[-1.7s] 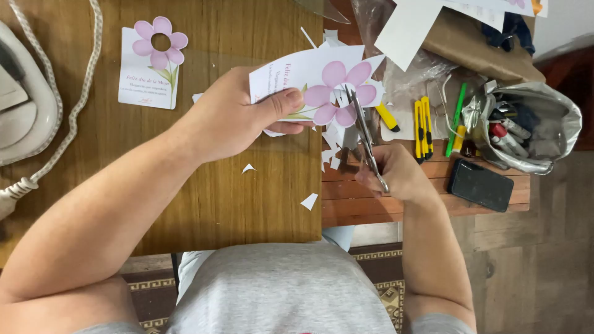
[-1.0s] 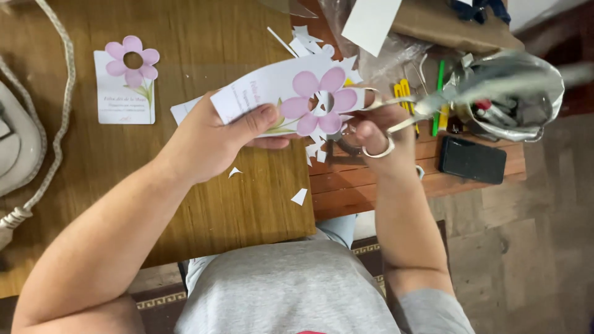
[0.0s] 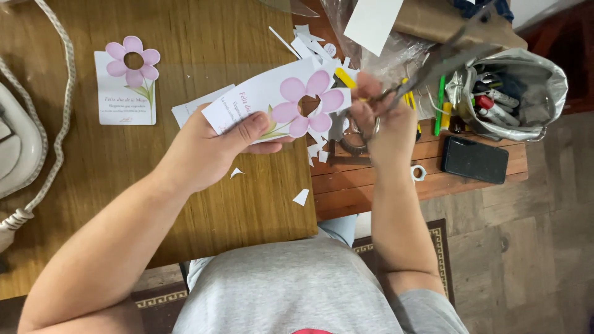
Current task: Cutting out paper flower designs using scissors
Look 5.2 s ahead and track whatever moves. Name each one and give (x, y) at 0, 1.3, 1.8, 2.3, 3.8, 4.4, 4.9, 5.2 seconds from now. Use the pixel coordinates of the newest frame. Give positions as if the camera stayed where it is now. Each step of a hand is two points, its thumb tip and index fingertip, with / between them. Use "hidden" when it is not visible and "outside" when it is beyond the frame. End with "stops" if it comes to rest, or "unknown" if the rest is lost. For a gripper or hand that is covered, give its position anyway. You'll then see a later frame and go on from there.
white card with pink flower: (278, 100) (257, 173) (251, 167) (250, 166) (242, 165) (232, 167) (228, 168) (224, 171)
large metal scissors: (414, 82) (308, 120) (303, 120) (299, 118) (297, 124) (300, 128) (301, 132) (302, 133)
left hand: (264, 119)/(277, 103) (283, 129)/(276, 128) (278, 119)/(269, 130) (275, 117)/(266, 128) (274, 119)/(260, 126) (272, 123)/(255, 137) (268, 127)/(253, 146) (263, 131)/(255, 143)
right hand: (356, 98)/(360, 81) (291, 191)/(272, 147) (280, 192)/(262, 144) (279, 193)/(265, 138) (278, 182)/(295, 182) (283, 180)/(302, 185) (290, 181)/(306, 185) (298, 181)/(312, 182)

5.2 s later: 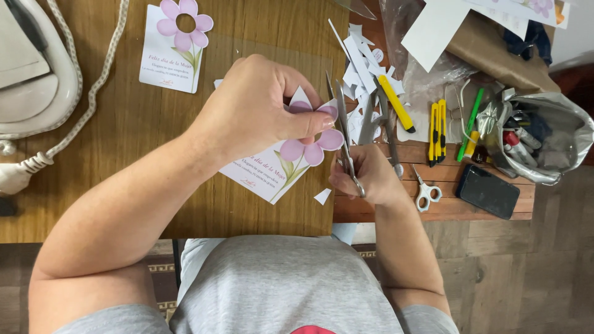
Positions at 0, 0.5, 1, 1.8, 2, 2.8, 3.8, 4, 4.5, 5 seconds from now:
white card with pink flower: (278, 152) (274, 153) (269, 156) (313, 76) (290, 46) (297, 72) (300, 65) (302, 61) (304, 60) (307, 56)
large metal scissors: (343, 130) (343, 136) (343, 142) (387, 114) (366, 99) (368, 108) (372, 107) (373, 107) (374, 109) (374, 112)
left hand: (328, 119)/(317, 130) (332, 118)/(318, 138) (327, 129)/(314, 145) (321, 93)/(348, 59) (329, 83)/(340, 64) (321, 79)/(351, 76) (329, 80)/(354, 85) (327, 81)/(351, 85) (320, 83)/(344, 67) (322, 80)/(345, 54)
right hand: (329, 177)/(343, 180) (335, 179)/(350, 181) (343, 182)/(362, 183) (340, 161)/(352, 174) (317, 150)/(329, 162) (318, 159)/(330, 166) (325, 163)/(338, 172) (327, 165)/(340, 174) (331, 167)/(342, 174) (336, 169)/(351, 175)

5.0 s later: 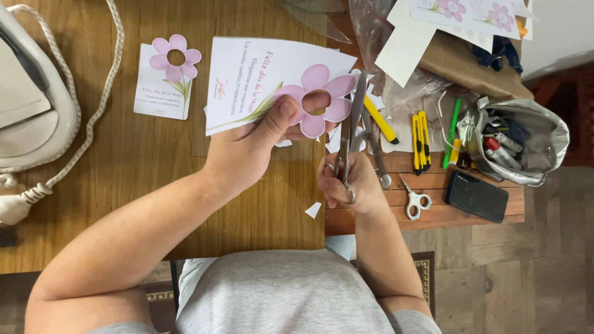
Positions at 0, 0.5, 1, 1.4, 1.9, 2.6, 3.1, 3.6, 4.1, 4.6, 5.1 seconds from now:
white card with pink flower: (278, 83) (280, 77) (283, 71) (289, 72) (294, 79) (296, 91) (298, 92) (280, 69) (301, 87) stops
large metal scissors: (351, 128) (349, 132) (346, 139) (343, 143) (341, 151) (339, 156) (339, 156) (356, 147) (437, 123) (431, 118) (450, 139)
left hand: (291, 104)/(314, 80) (290, 101)/(295, 120) (292, 99)/(310, 107) (292, 103)/(308, 95) (290, 107)/(309, 112) (294, 113)/(299, 121) (296, 114)/(311, 118) (288, 95)/(302, 89) (310, 117)/(320, 110) (306, 113)/(320, 120) (306, 114)/(319, 100)
right hand: (320, 183)/(335, 188) (320, 186)/(335, 193) (323, 186)/(334, 194) (325, 188)/(341, 194) (328, 190)/(338, 195) (333, 192)/(350, 195) (334, 192)/(353, 195) (340, 186)/(345, 190) (344, 137)/(341, 126) (357, 130)/(359, 132) (374, 140)/(364, 115)

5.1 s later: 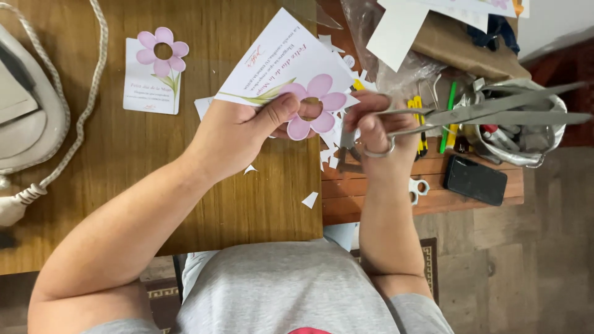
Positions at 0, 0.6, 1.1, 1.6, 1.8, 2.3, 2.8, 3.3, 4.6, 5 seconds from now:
white card with pink flower: (286, 71) (294, 117) (285, 138) (277, 146) (277, 152) (274, 150) (270, 150) (269, 150) (265, 152) (261, 155)
large metal scissors: (444, 118) (431, 103) (424, 104) (416, 117) (362, 117) (327, 133) (321, 130) (319, 132) stops
left hand: (296, 99)/(309, 85) (280, 92)/outside (301, 140)/(284, 130) (310, 126)/(300, 129) (310, 130)/(301, 132) (303, 127)/(287, 142) (296, 127)/(290, 138) (297, 121)/(286, 134) (291, 124)/(279, 138) (290, 128)/(259, 138)
right hand: (366, 122)/(357, 99) (342, 139)/(346, 133) (340, 138)/(343, 144) (340, 125)/(337, 129) (306, 159)/(305, 147) (299, 190)/(301, 181) (296, 181)/(307, 178) (297, 186)/(312, 183) (300, 179)/(316, 185) (301, 183)/(320, 187)

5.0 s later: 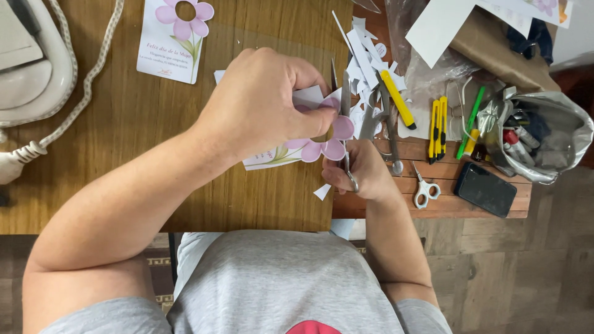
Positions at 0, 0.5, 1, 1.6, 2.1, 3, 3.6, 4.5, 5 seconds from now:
white card with pink flower: (291, 139) (284, 140) (279, 140) (272, 142) (272, 144) (296, 21) (298, 24) (303, 21) (312, 23)
large metal scissors: (343, 124) (340, 128) (338, 133) (336, 139) (336, 139) (356, 101) (362, 105) stops
left hand: (326, 114)/(292, 121) (321, 116)/(299, 122) (316, 125)/(301, 123) (310, 128)/(263, 124) (318, 143)/(283, 112) (334, 63)/(335, 65) (339, 68)/(326, 89) (340, 68)/(335, 78) (345, 70)/(352, 73)
right hand: (320, 172)/(339, 179) (327, 176)/(344, 179) (330, 177)/(347, 181) (332, 183)/(357, 179) (333, 182)/(361, 177) (312, 153)/(320, 165) (311, 158)/(320, 164) (317, 156)/(325, 162) (326, 160)/(333, 167)

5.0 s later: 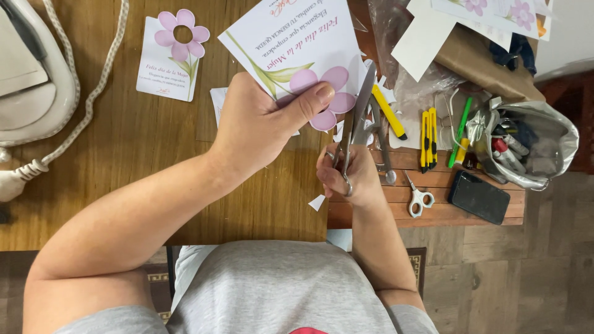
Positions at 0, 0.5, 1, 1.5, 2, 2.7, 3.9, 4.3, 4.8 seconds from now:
white card with pink flower: (297, 48) (302, 50) (311, 53) (315, 57) (322, 59) (308, 54) (320, 63) (326, 72) (327, 72)
large metal scissors: (354, 118) (353, 121) (352, 127) (351, 133) (349, 138) (385, 133) (346, 147) (344, 142) (344, 140)
left hand: (328, 89)/(335, 91) (329, 91)/(323, 95) (329, 95)/(325, 95) (329, 97)/(329, 90) (325, 100)/(314, 117) (329, 91)/(322, 103) (329, 113)/(322, 123) (325, 130)/(325, 114) (320, 130)/(324, 121)
right hand: (318, 172)/(325, 178) (319, 172)/(330, 179) (329, 175)/(340, 182) (334, 177)/(345, 183) (338, 177)/(352, 180) (362, 171)/(376, 179) (317, 197)/(326, 192) (317, 190)/(330, 185) (319, 186)/(336, 183)

